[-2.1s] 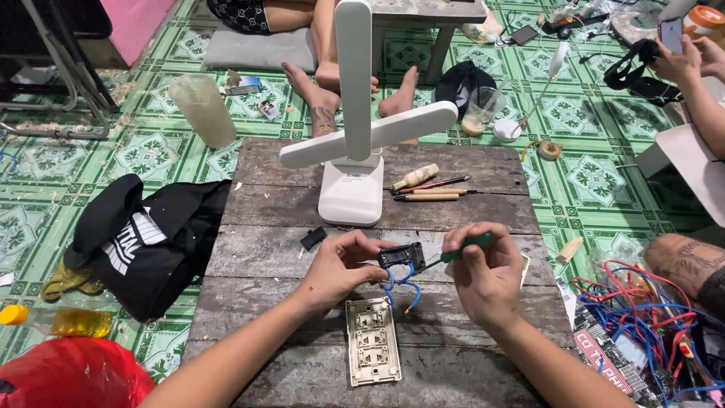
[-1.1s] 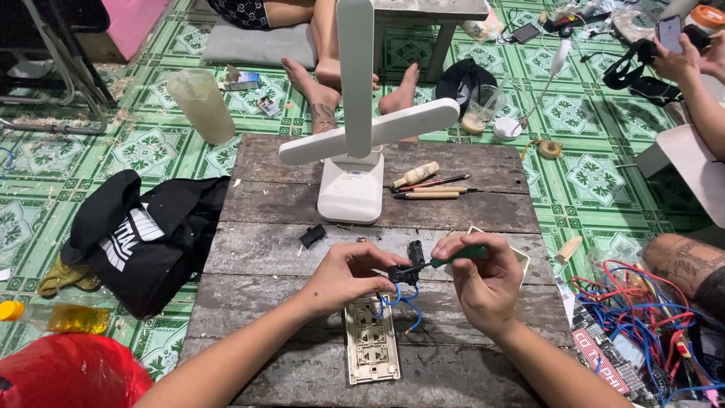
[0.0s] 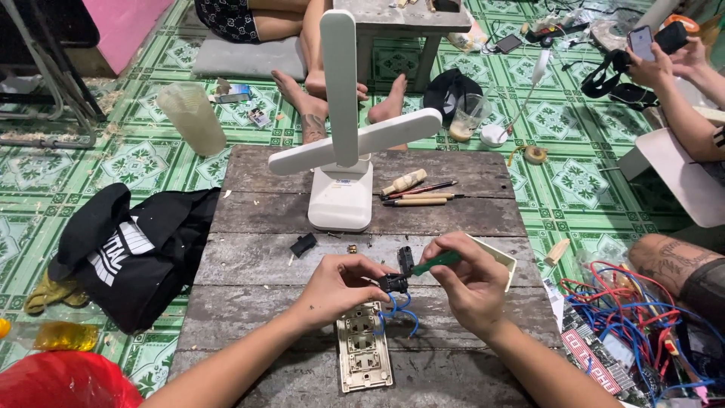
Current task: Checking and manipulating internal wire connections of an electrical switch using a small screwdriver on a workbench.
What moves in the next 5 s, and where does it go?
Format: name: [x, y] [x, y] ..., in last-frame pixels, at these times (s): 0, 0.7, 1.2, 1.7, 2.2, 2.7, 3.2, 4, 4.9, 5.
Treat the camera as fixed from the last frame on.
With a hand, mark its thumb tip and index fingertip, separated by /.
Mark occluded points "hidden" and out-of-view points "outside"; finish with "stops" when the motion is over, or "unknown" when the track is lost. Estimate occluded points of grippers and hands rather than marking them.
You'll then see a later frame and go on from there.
short blue wire: [408, 313] [411, 318] [410, 317] [411, 324] [411, 320] [410, 325] [408, 329] [405, 318] stops
left hand: [391, 301]/[387, 278] [391, 307]/[389, 285] [390, 305]/[388, 285] [391, 308]/[386, 294] [392, 304]/[387, 291] [390, 304]/[386, 294] [391, 305]/[388, 291] [389, 293]/[387, 277] [385, 290]/[385, 269] [387, 292]/[387, 269]
right hand: [432, 265]/[435, 238] [430, 262]/[431, 234] [429, 264]/[431, 238] [430, 266]/[431, 236] [430, 279]/[428, 248] [431, 272]/[433, 240] [435, 271]/[437, 241] [438, 261]/[435, 233] [447, 254]/[448, 238] [447, 253]/[448, 233]

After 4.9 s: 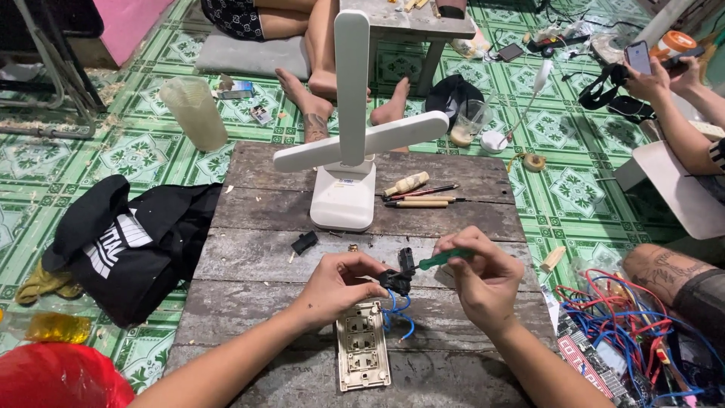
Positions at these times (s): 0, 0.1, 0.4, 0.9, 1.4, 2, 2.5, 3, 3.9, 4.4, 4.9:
black switch module: [395, 282] [396, 282] [397, 283] [396, 281] [394, 279] [395, 279] [381, 261] [358, 227] [376, 251] [376, 253] [372, 248]
short blue wire: [406, 316] [406, 316] [405, 317] [405, 315] [405, 311] [404, 314] [403, 285] [404, 265] [400, 291] stops
short blue wire: [389, 312] [389, 311] [388, 311] [388, 309] [387, 307] [387, 308] [381, 285] [373, 253] [367, 285] stops
left hand: [387, 291]/[387, 269] [388, 292]/[389, 270] [388, 293]/[389, 272] [388, 291]/[389, 268] [390, 293]/[389, 270] [385, 288]/[386, 268] [383, 277]/[377, 260] [357, 238]/[351, 225] [373, 263]/[373, 239] [373, 264]/[375, 243] [369, 260]/[368, 240]
right hand: [450, 256]/[452, 240] [450, 255]/[452, 235] [458, 256]/[454, 230] [456, 258]/[454, 234] [453, 265]/[455, 247] [463, 248]/[454, 233] [390, 286]/[397, 282] [410, 271]/[415, 277] [440, 261]/[452, 236] [438, 263]/[450, 238] [425, 269]/[434, 253]

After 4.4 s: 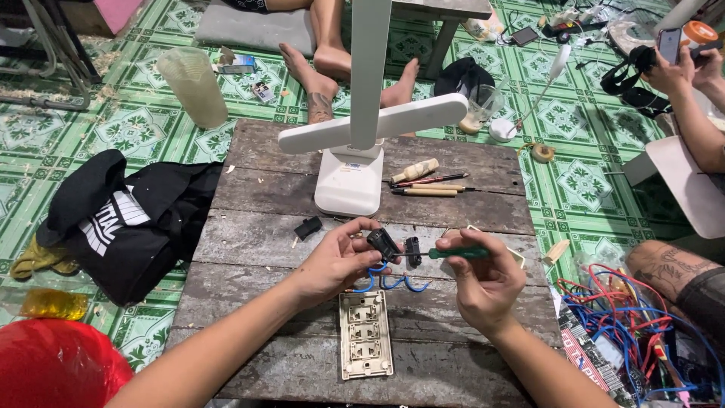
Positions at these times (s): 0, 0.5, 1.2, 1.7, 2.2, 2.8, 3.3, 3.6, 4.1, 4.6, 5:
green-handled screwdriver: [447, 253] [446, 257] [442, 261] [443, 262] [437, 257] [439, 249] [435, 261] [437, 248] [438, 257] [436, 250] [429, 259]
right hand: [449, 257]/[462, 232] [435, 264]/[447, 248] [442, 266]/[455, 249] [446, 271]/[458, 243] [453, 264]/[463, 234] [458, 259]/[458, 228] [435, 274]/[445, 258] [452, 256]/[452, 235] [440, 266]/[446, 252] [451, 257]/[447, 235] [447, 266]/[442, 259]

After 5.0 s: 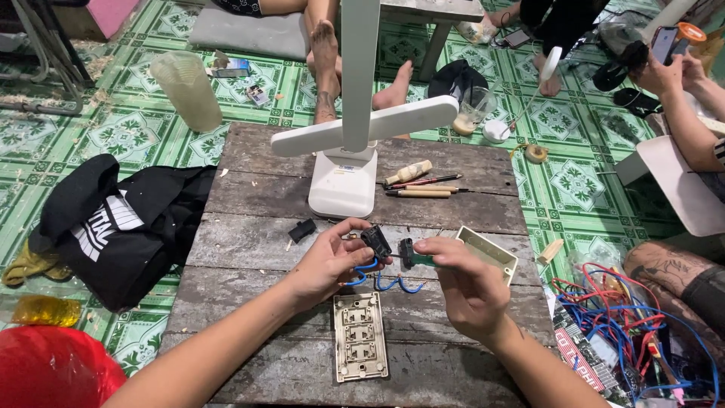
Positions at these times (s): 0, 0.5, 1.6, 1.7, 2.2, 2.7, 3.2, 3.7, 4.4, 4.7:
green-handled screwdriver: [421, 260] [426, 264] [440, 255] [438, 254] [431, 264] [440, 262] [437, 266] stops
short blue wire: [361, 273] [363, 277] [370, 281] [370, 281] [369, 277] [372, 286] stops
right hand: [439, 266]/[434, 260] [427, 273]/[437, 253] [443, 258]/[450, 241] [442, 258]/[447, 243] [429, 273]/[436, 258] [445, 270]/[465, 238] [444, 273]/[457, 255] [443, 273]/[449, 257] [447, 274]/[459, 244] [440, 273]/[451, 257]

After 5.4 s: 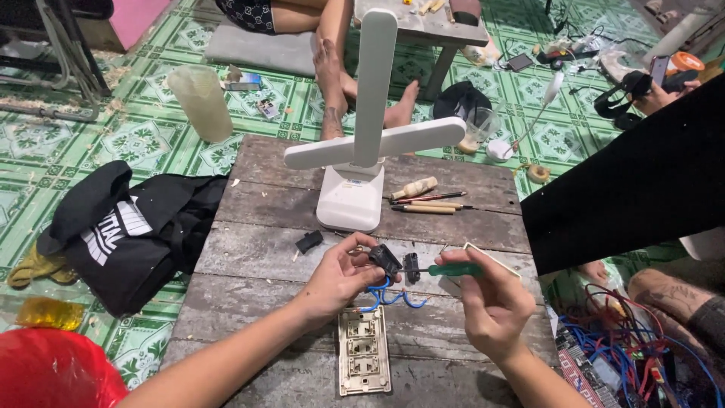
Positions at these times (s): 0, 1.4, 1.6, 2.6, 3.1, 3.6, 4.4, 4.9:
green-handled screwdriver: [446, 269] [447, 266] [447, 266] [454, 276] [432, 293] [417, 304] [440, 280] [459, 261]
short blue wire: [375, 294] [378, 294] [379, 293] [385, 292] [408, 306] [392, 293] [408, 294] [409, 292]
right hand: [467, 278]/[469, 252] [468, 276]/[467, 256] [464, 271]/[480, 249] [480, 275]/[487, 263] [399, 285]/[395, 283] [401, 305]/[408, 305] [414, 278]/[405, 272] [458, 258]/[451, 260]

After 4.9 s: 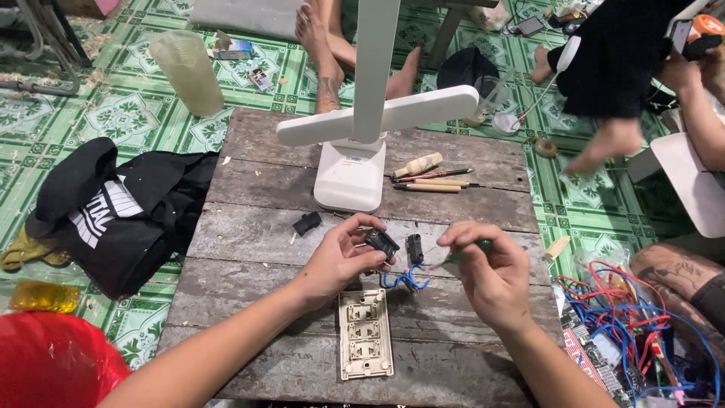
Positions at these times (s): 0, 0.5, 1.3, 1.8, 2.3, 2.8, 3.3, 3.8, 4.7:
green-handled screwdriver: [464, 247] [444, 265] [443, 264] [444, 262] [446, 256] [447, 256] [445, 255] [445, 250] [447, 239]
left hand: [382, 254]/[382, 226] [389, 262]/[390, 240] [389, 262]/[389, 241] [387, 263]/[390, 243] [388, 263]/[390, 243] [388, 258]/[391, 235] stops
right hand: [463, 243]/[456, 246] [442, 280]/[453, 252] [442, 278]/[453, 252] [442, 274]/[454, 249] [449, 263]/[458, 245] [448, 264]/[456, 244] [444, 264]/[456, 236] [461, 252]/[468, 243] [471, 235]/[472, 206]

